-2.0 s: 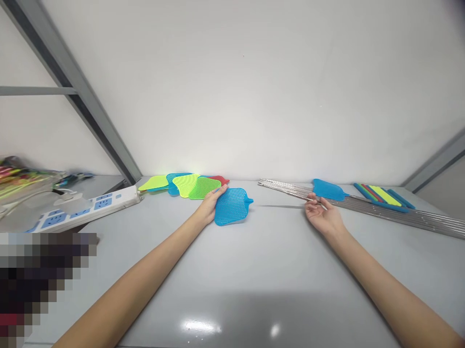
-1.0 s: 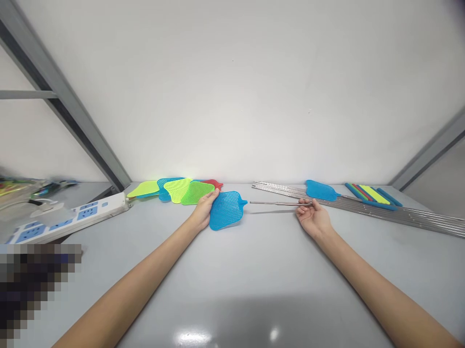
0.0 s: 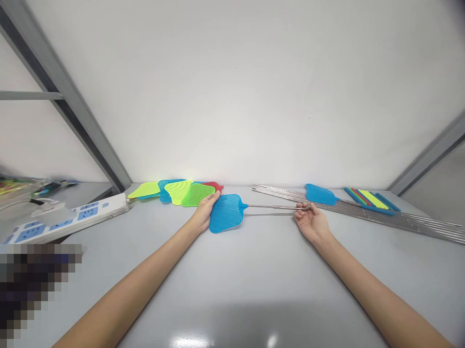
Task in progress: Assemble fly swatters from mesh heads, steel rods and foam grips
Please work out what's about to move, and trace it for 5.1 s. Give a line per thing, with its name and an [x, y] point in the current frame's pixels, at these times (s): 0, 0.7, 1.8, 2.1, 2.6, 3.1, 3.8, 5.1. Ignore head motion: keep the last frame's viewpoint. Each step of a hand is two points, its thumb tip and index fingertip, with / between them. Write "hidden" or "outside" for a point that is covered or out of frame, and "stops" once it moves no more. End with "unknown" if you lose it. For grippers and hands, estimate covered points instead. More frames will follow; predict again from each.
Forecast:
blue mesh swatter head: [227, 213] [227, 215] [227, 217] [229, 218] [231, 222] [234, 223] [237, 224] [239, 225]
steel rod: [280, 208] [281, 210] [281, 211] [283, 213] [285, 216] [287, 215] stops
left hand: [222, 193]/[223, 195] [223, 193]/[225, 195] [228, 198]/[228, 200] [231, 200]/[231, 203] [236, 202]/[236, 207] [239, 204]/[238, 209] stops
right hand: [310, 203]/[308, 206] [312, 202]/[308, 206] [312, 202]/[308, 205] [314, 203]/[309, 206] [320, 204]/[313, 209] [323, 204]/[315, 211] [325, 208]/[317, 211] [316, 209]/[306, 213]

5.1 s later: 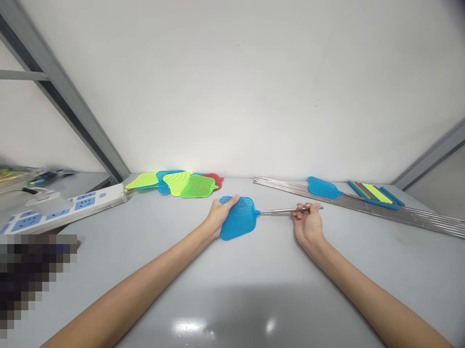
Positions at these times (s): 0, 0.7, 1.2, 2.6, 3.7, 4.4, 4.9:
right hand: [318, 202]/[308, 207] [315, 207]/[311, 209] [328, 201]/[318, 203] [335, 196]/[320, 202] [323, 205]/[311, 209] [321, 207]/[310, 211] [316, 205]/[309, 209]

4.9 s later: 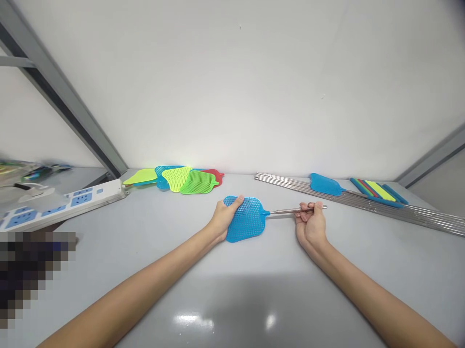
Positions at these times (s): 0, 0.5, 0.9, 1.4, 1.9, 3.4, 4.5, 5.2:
blue mesh swatter head: [246, 218] [229, 241] [240, 280] [222, 296] [218, 299] [237, 249] [229, 267] [229, 266]
steel rod: [297, 210] [292, 234] [308, 268] [300, 280] [298, 290] [306, 256] [304, 268] [305, 270]
left hand: [245, 196]/[245, 204] [232, 214]/[228, 213] [254, 334]/[260, 252] [243, 327]/[246, 280] [241, 323]/[241, 288] [239, 250]/[234, 221] [244, 258]/[248, 255] [245, 257]/[249, 255]
right hand: [318, 202]/[311, 207] [307, 229]/[300, 227] [316, 266]/[311, 273] [298, 284]/[293, 289] [297, 293]/[300, 307] [300, 256]/[295, 265] [288, 267]/[301, 282] [287, 271]/[298, 290]

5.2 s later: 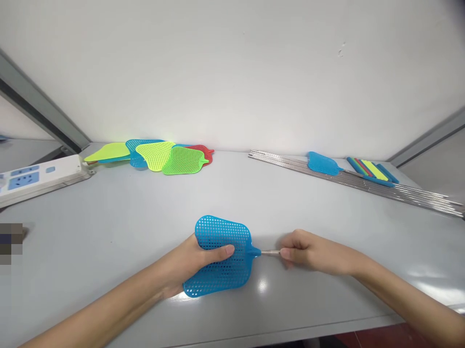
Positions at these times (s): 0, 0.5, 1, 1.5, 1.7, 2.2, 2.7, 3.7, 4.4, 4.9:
blue mesh swatter head: [219, 255] [217, 197] [205, 193] [208, 203] [204, 202] [202, 203] [201, 200] [162, 191] [198, 195] [208, 199]
steel rod: [302, 253] [297, 257] [251, 293] [239, 306] [236, 303] [238, 301] [240, 299] [225, 288] [230, 294] [236, 284]
left hand: [238, 246]/[243, 242] [185, 192]/[225, 203] [233, 213]/[251, 223] [231, 222]/[258, 251] [225, 222]/[255, 250] [224, 223]/[251, 244] [221, 223]/[250, 247] [195, 213]/[223, 242] [212, 217]/[235, 243] [221, 220]/[241, 232]
right hand: [283, 255]/[293, 272] [274, 237]/[264, 250] [236, 268]/[228, 282] [234, 265]/[233, 297] [233, 260]/[233, 300] [237, 258]/[240, 289] [236, 249]/[235, 283] [231, 285]/[241, 322] [236, 286]/[230, 321] [237, 287]/[224, 289]

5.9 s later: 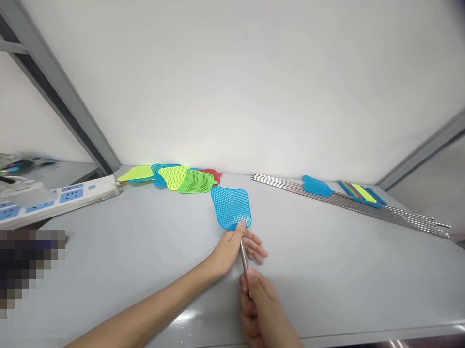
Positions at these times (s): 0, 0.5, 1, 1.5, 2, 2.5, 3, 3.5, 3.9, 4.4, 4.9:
blue mesh swatter head: [232, 208] [234, 202] [245, 197] [266, 188] [297, 264] [296, 269] [293, 262] [291, 262] stops
steel rod: [249, 285] [251, 282] [244, 280] [237, 265] [220, 252] [226, 260] [222, 258] [220, 258] [218, 256] [216, 253] [214, 254]
left hand: [247, 220]/[262, 245] [249, 220]/[261, 242] [248, 220]/[259, 224] [253, 228]/[258, 248] [249, 252]/[242, 269] [250, 264]/[242, 271] [247, 260]/[241, 270] [243, 260]/[240, 268] [244, 257]/[241, 265] [242, 254]/[241, 262] [240, 256]/[239, 263]
right hand: [249, 262]/[245, 288] [252, 254]/[244, 280] [248, 257]/[237, 271] [296, 246]/[288, 237] [320, 237]/[310, 220] [290, 255]/[280, 254] [287, 254]/[279, 248] [283, 252]/[276, 247] [281, 250]/[274, 246] [279, 249]/[270, 247] [278, 250]/[270, 247]

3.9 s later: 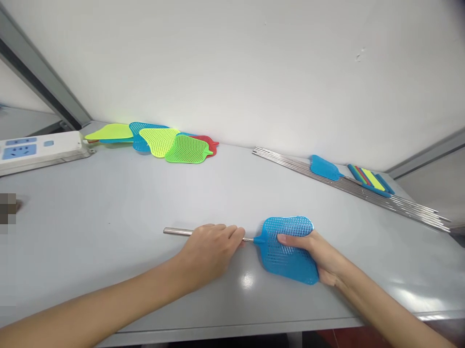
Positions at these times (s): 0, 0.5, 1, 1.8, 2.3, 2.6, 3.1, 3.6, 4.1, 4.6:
blue mesh swatter head: [288, 249] [289, 248] [287, 249] [281, 236] [276, 226] [276, 226] [286, 213] [248, 175] [256, 187] [267, 181]
steel rod: [208, 236] [206, 232] [203, 234] [198, 222] [192, 225] [193, 230] [195, 225] [197, 262] [204, 273] [224, 258]
left hand: [237, 239]/[234, 246] [235, 236]/[233, 244] [233, 238]/[231, 245] [239, 229]/[231, 229] [236, 228]/[227, 231] [237, 231]/[228, 237] [236, 223]/[247, 216] [231, 205]/[233, 218] [240, 215]/[239, 234] [241, 225]/[249, 241]
right hand: [281, 237]/[272, 229] [279, 234]/[268, 231] [277, 235]/[267, 230] [273, 224]/[264, 219] [268, 220]/[260, 210] [269, 222]/[261, 212] [286, 196]/[270, 196] [280, 173]/[272, 181] [252, 194]/[245, 193] [269, 183]/[260, 179]

